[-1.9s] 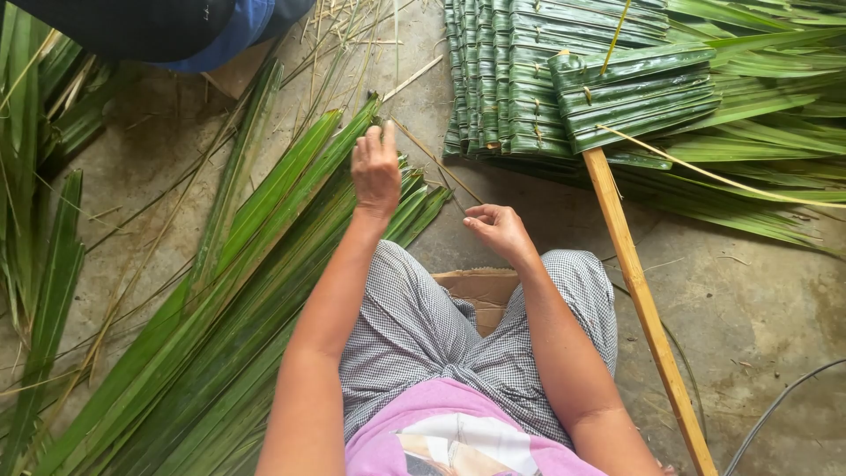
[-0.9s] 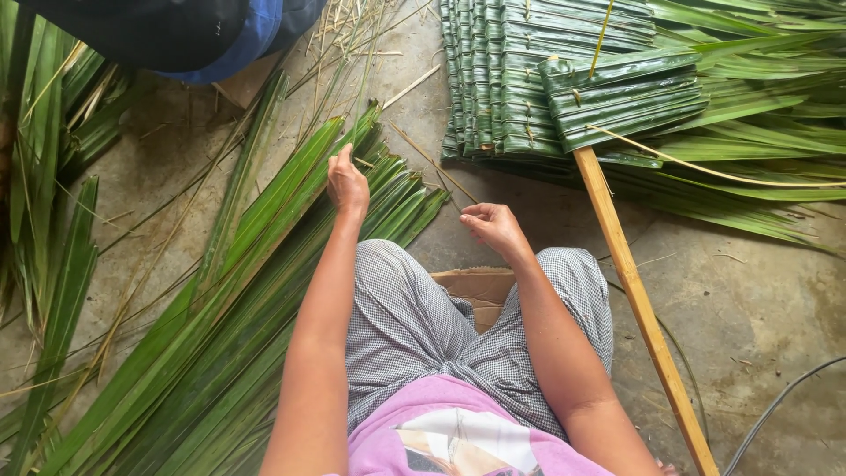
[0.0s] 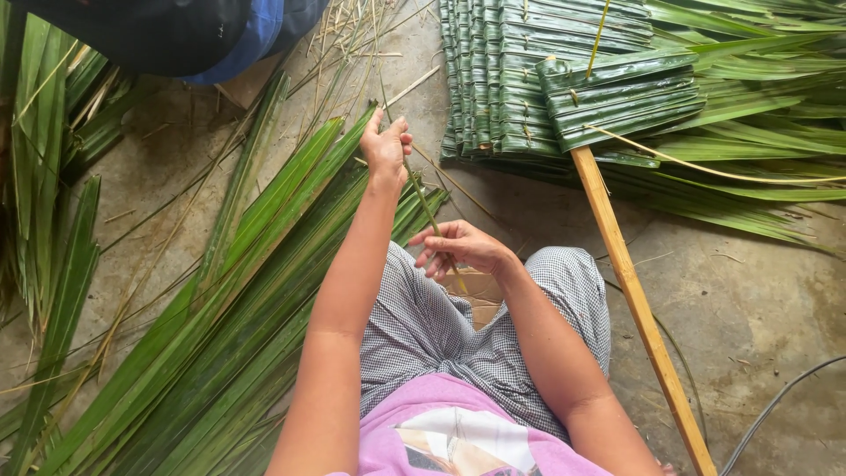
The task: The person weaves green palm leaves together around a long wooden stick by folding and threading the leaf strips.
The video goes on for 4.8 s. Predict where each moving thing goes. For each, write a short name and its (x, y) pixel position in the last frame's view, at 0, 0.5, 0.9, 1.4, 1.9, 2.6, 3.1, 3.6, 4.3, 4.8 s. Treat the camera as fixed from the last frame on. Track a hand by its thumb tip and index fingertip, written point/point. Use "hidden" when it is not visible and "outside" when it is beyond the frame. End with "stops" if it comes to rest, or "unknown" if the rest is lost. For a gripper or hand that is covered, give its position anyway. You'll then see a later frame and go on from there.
thin palm rib strip: (389, 116) (416, 119) (401, 152) (375, 158) (367, 145) (366, 146) (397, 132) (386, 128) (355, 144) (369, 136)
left hand: (401, 119)/(378, 111) (390, 165)/(403, 178) (430, 194)/(433, 188) (406, 182)/(407, 182) (385, 167)/(395, 173) (365, 138)/(369, 153) (327, 164)/(310, 142) (445, 174)/(444, 156) (434, 174)/(430, 176) (448, 190)/(447, 189)
right hand: (424, 241)/(410, 243) (456, 207)/(434, 211) (436, 220)/(420, 227) (445, 220)/(445, 220) (443, 216)/(444, 214) (444, 219)/(444, 215) (458, 189)/(454, 184) (464, 186)/(457, 184) (485, 173)/(475, 170) (480, 178)/(475, 172)

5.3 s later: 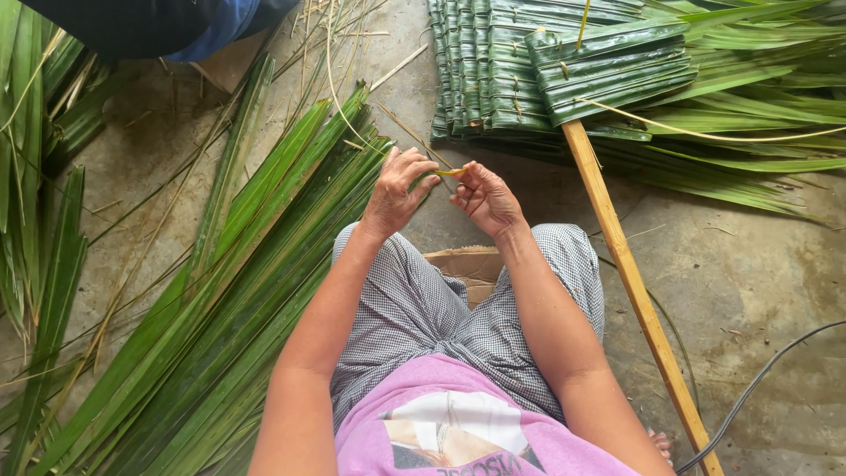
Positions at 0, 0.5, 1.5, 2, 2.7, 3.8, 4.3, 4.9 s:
thin palm rib strip: (346, 122) (347, 115) (319, 115) stops
long wooden stick with woven leaves: (617, 242) (617, 242) (617, 242) (617, 242) (670, 259) (659, 242) (661, 233) (651, 239)
left hand: (439, 178)/(440, 165) (435, 186)/(433, 181) (231, 244)/(240, 228) (327, 189)/(320, 204) (438, 198)/(436, 195) (449, 197)/(449, 198) (458, 201)/(457, 201) (329, 232)/(304, 219)
right hand: (472, 163)/(466, 165) (455, 182)/(449, 190) (456, 181)/(451, 171) (636, 218)/(642, 209) (670, 295)/(689, 282) (667, 295)/(684, 281) (688, 295)/(699, 283) (701, 276)/(713, 262)

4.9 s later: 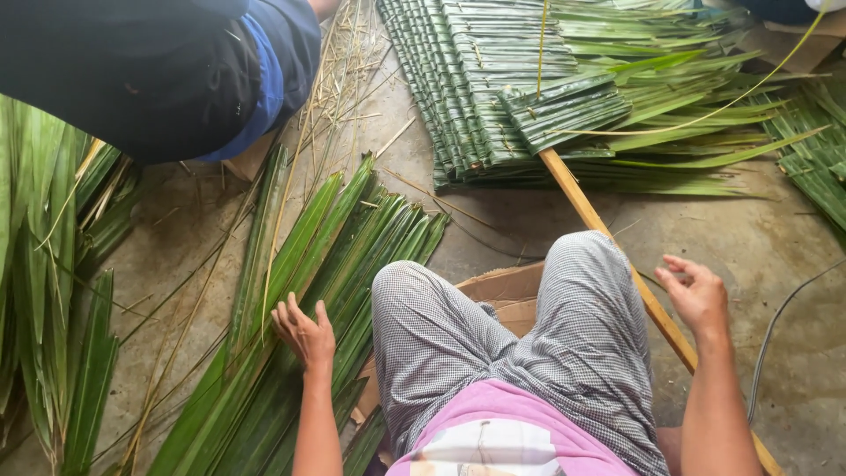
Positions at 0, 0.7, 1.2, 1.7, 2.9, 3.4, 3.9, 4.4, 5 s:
long wooden stick with woven leaves: (605, 238) (605, 238) (605, 238) (605, 248) (664, 258) (604, 269) (608, 273) (605, 295) (621, 305)
left hand: (318, 302)/(291, 294) (316, 310)/(295, 300) (317, 309)/(297, 299) (332, 311)/(301, 299) (296, 350)/(284, 335) unknown
right hand: (658, 272)/(664, 258) (633, 261)/(632, 245) (657, 218)/(657, 202) (623, 291)/(624, 275) (688, 344)/(685, 326) (637, 368)/(645, 344) (638, 368)/(643, 347) (644, 396)/(647, 397) (638, 376)/(668, 374)

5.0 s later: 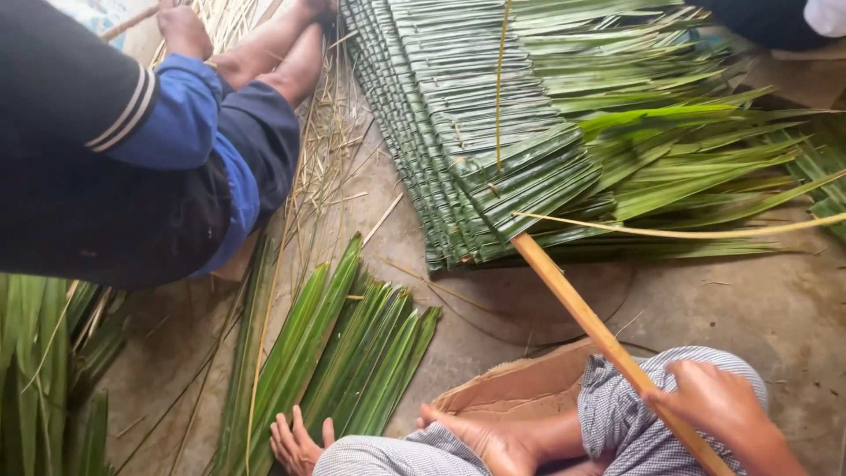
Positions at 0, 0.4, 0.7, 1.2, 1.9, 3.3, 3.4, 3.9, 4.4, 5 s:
long wooden stick with woven leaves: (595, 328) (599, 323) (597, 316) (615, 287) stops
dark green palm leaf: hidden hidden hidden hidden hidden (437, 287) (440, 290) (464, 307) (469, 310) (456, 285)
left hand: (329, 418)/(295, 407) (346, 428)/(322, 408) (347, 431)/(326, 401) (337, 402)/(320, 394) (322, 381)/(318, 381) (456, 259)/(457, 253) (451, 261)/(450, 258) (333, 291)/(323, 280) (431, 267)/(418, 253) (503, 255)/(506, 246)
right hand: (642, 394)/(675, 388) (585, 347)/(607, 318) (574, 382)/(572, 345) (567, 384)/(552, 353) (572, 407)/(556, 379) (545, 239)/(531, 211) (555, 241)/(541, 218) (574, 253)/(563, 224) (571, 247)/(566, 234) (539, 211)/(552, 209)

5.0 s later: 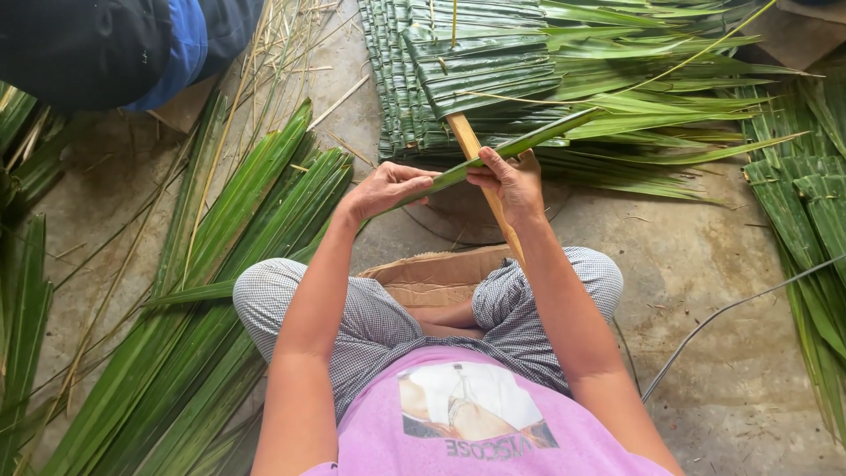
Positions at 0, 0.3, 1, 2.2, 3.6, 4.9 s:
dark green palm leaf: (386, 205) (387, 204) (407, 215) (403, 208) (413, 197) (395, 193)
lighter green palm leaf: hidden hidden hidden (234, 232) (376, 163) (389, 165)
left hand: (436, 184)/(443, 176) (434, 173)/(440, 184) (277, 185)/(265, 174) (269, 203)/(265, 193) (413, 166)/(430, 141) (438, 152)/(460, 125)
right hand: (481, 147)/(499, 149) (483, 145)/(502, 146) (530, 165)/(533, 139) (527, 158)/(534, 155) (525, 166)/(530, 168) (504, 136)/(505, 139)

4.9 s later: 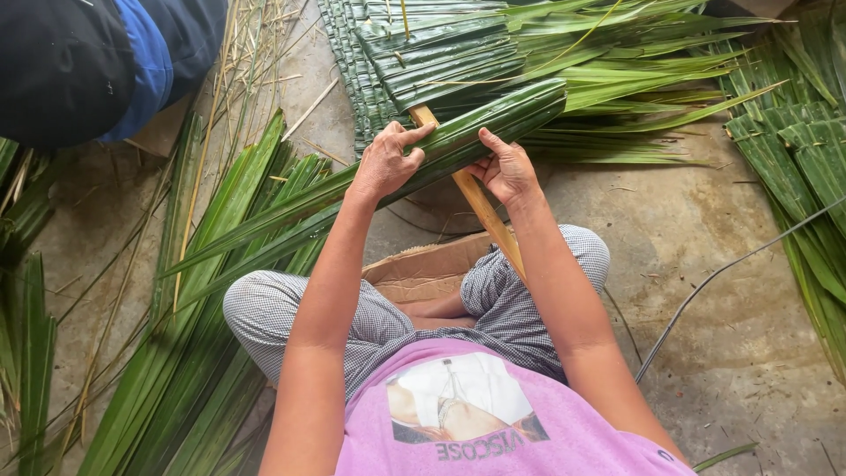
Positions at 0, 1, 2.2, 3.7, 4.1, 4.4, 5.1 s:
dark green palm leaf: (377, 198) (351, 191) (358, 189) (340, 189) (351, 190) (360, 183) (353, 192)
lighter green palm leaf: (368, 172) (342, 174) (352, 173) (334, 175) (345, 176) (353, 170) (346, 180)
left hand: (415, 152)/(434, 123) (431, 162)/(412, 115) (417, 175)/(404, 134) (421, 168)/(412, 129) stops
right hand: (479, 129)/(481, 132) (494, 110)/(493, 117) (477, 104)/(479, 123) (439, 117)/(452, 124) (440, 114)/(454, 125) (439, 109)/(452, 124) (440, 116)/(455, 129)

